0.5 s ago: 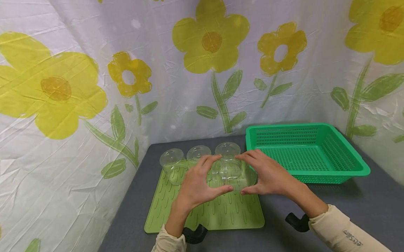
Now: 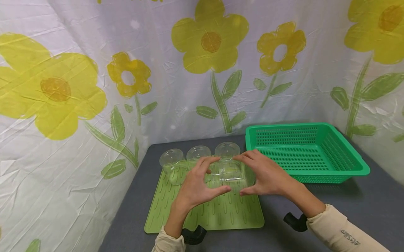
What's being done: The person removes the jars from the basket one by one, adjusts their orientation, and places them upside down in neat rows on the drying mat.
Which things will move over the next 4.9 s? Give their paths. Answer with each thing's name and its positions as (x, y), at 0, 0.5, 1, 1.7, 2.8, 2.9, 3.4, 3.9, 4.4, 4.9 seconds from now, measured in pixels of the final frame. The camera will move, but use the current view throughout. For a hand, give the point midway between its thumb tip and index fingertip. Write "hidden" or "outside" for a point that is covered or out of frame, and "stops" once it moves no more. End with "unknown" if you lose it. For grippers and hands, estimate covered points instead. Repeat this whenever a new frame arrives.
clear plastic jar: (230, 174) (230, 173) (229, 172) (229, 171) (232, 173) (232, 173) (229, 173) (227, 170) (224, 166) (222, 166)
left hand: (222, 172) (217, 171) (210, 170) (210, 170) (225, 173) (226, 174) (223, 174) (219, 172) (213, 170) (213, 171)
right hand: (232, 176) (232, 170) (238, 166) (237, 163) (231, 169) (231, 171) (227, 171) (227, 166) (227, 161) (222, 161)

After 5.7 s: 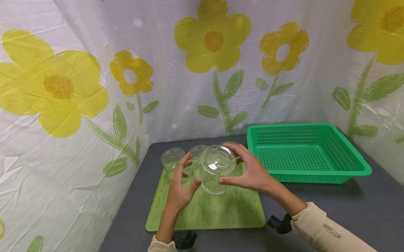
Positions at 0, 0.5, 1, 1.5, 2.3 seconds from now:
clear plastic jar: (217, 169) (201, 179) (184, 190) (174, 193) (171, 194)
left hand: (192, 165) (160, 160) (151, 163) (144, 165) (138, 169)
right hand: (217, 162) (198, 172) (181, 182) (170, 185) (169, 185)

